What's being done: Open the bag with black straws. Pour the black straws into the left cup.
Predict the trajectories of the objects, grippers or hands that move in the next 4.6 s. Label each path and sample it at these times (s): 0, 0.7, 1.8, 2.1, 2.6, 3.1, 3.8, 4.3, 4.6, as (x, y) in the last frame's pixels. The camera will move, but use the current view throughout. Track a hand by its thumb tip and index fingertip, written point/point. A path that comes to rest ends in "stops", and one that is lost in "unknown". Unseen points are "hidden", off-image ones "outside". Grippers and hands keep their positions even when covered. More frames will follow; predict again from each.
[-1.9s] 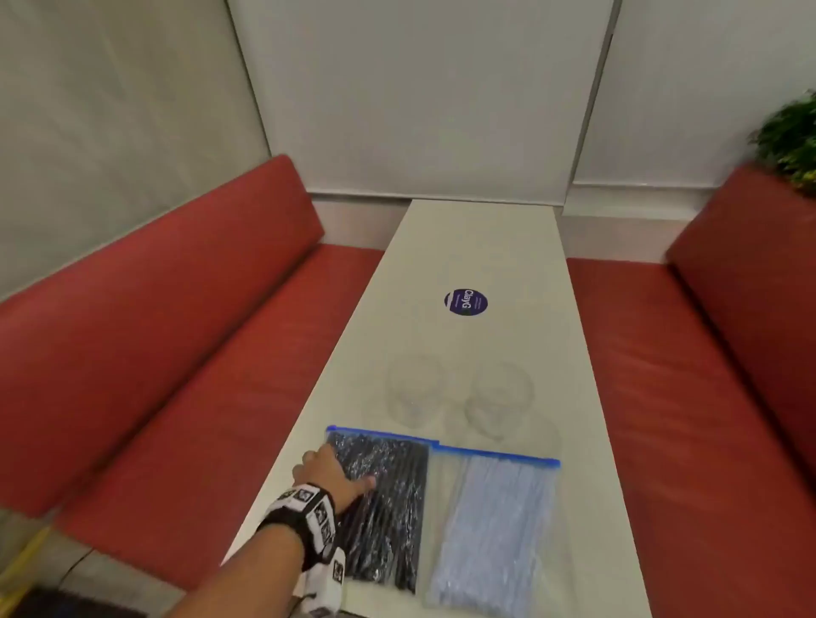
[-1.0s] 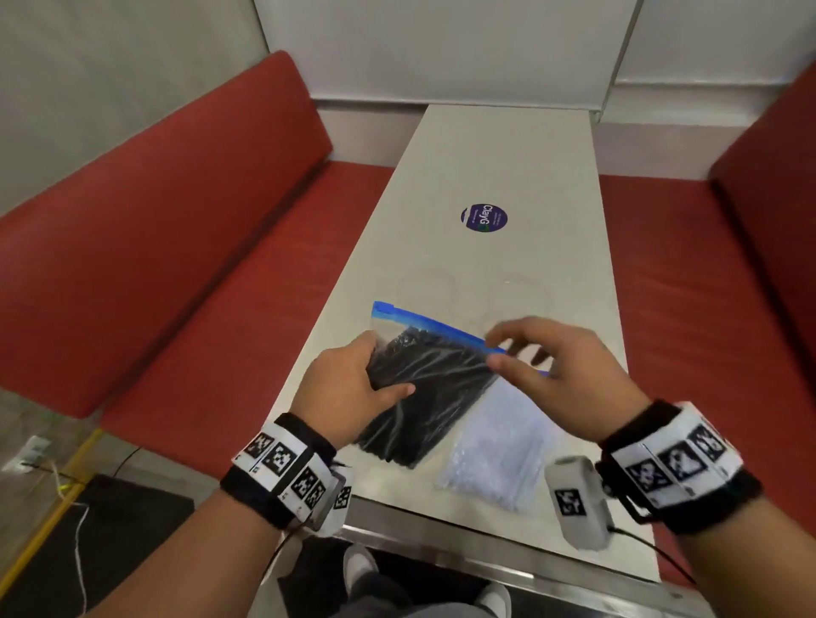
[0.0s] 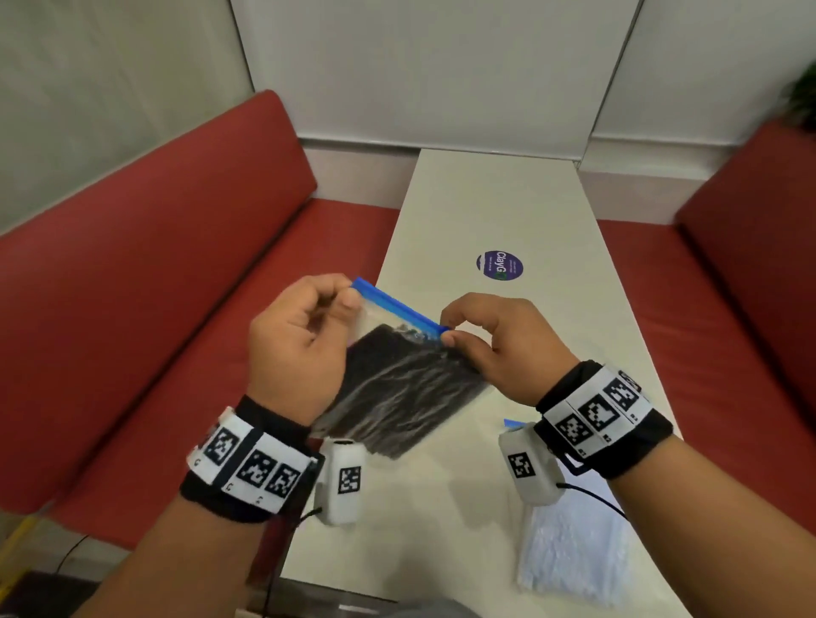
clear zip bag with blue seal (for black straws): (402, 376) (436, 349) (575, 357) (571, 368) (537, 341) (475, 366) (471, 386) (477, 374) (478, 364)
bunch of black straws: (402, 389) (433, 365) (610, 367) (611, 376) (559, 345) (489, 357) (484, 382) (488, 375) (490, 366)
left hand: (348, 293)/(354, 295) (426, 345)/(401, 304) (575, 331)/(544, 326) (563, 317)/(517, 290) (571, 364)/(534, 298) (504, 379)/(478, 327) (488, 360)/(490, 378) (494, 344)/(506, 374) (492, 330)/(503, 363)
right hand: (448, 332)/(445, 331) (474, 293)/(468, 271) (573, 399)/(556, 365) (583, 426)/(549, 371) (594, 315)/(567, 327) (532, 377)/(508, 339) (501, 357)/(510, 393) (495, 341)/(524, 373) (495, 332)/(516, 357)

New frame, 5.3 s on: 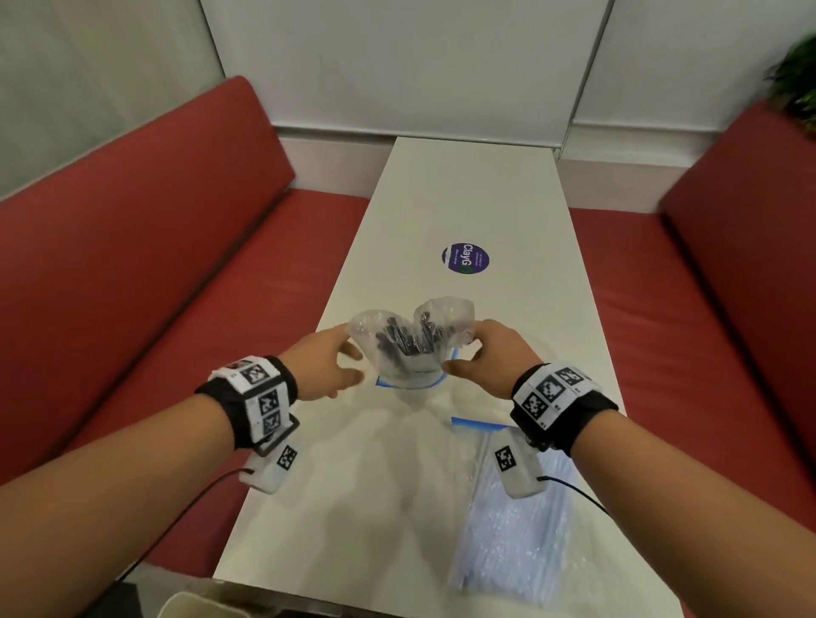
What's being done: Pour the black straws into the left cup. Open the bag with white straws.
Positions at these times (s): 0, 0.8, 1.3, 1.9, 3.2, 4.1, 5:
clear zip bag with blue seal (for black straws): (412, 342) (413, 245) (347, 299) (357, 489) (386, 483) stops
left hand: (364, 372)/(373, 346) (396, 237)/(392, 225) (314, 253)/(314, 265) (317, 466)/(309, 459) unknown
right hand: (445, 363)/(443, 338) (445, 235)/(448, 243) (425, 258)/(435, 286) (399, 457)/(419, 440) unknown

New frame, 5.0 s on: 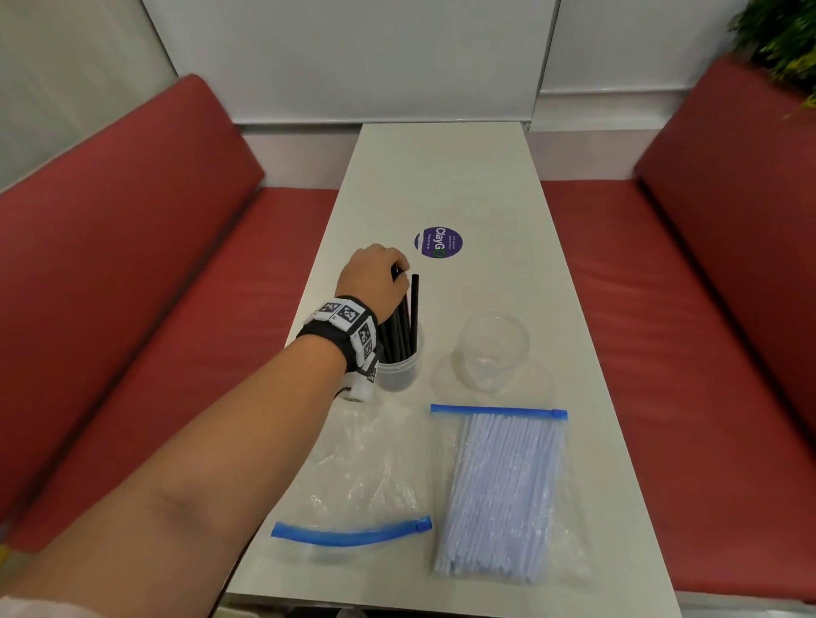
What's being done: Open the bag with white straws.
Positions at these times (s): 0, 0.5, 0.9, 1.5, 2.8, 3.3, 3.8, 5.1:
clear zip bag with blue seal (for white straws): (502, 492) (502, 492) hidden hidden (620, 469) (649, 401) (563, 409) (604, 390)
bunch of white straws: (500, 496) (500, 496) hidden hidden (620, 475) (655, 414) (565, 423) (600, 393)

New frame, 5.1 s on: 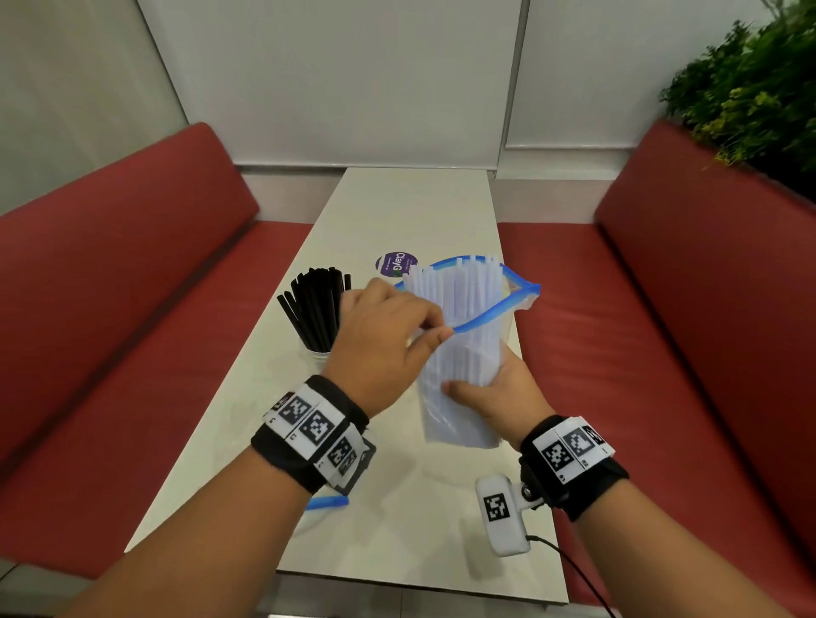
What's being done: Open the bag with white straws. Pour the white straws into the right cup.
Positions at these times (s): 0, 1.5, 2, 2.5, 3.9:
clear zip bag with blue seal (for white straws): (462, 350) (419, 364) (425, 339) (415, 327) (413, 183)
bunch of white straws: (459, 353) (415, 367) (414, 339) (418, 324) (418, 324)
left hand: (449, 328)/(437, 333) (406, 341)/(411, 361) (388, 303)/(390, 334) (400, 339)/(388, 302) (369, 153)/(371, 160)
right hand: (444, 386)/(456, 342) (433, 339)/(436, 369) (468, 294)/(455, 331) (437, 379)/(437, 295) (471, 170)/(458, 168)

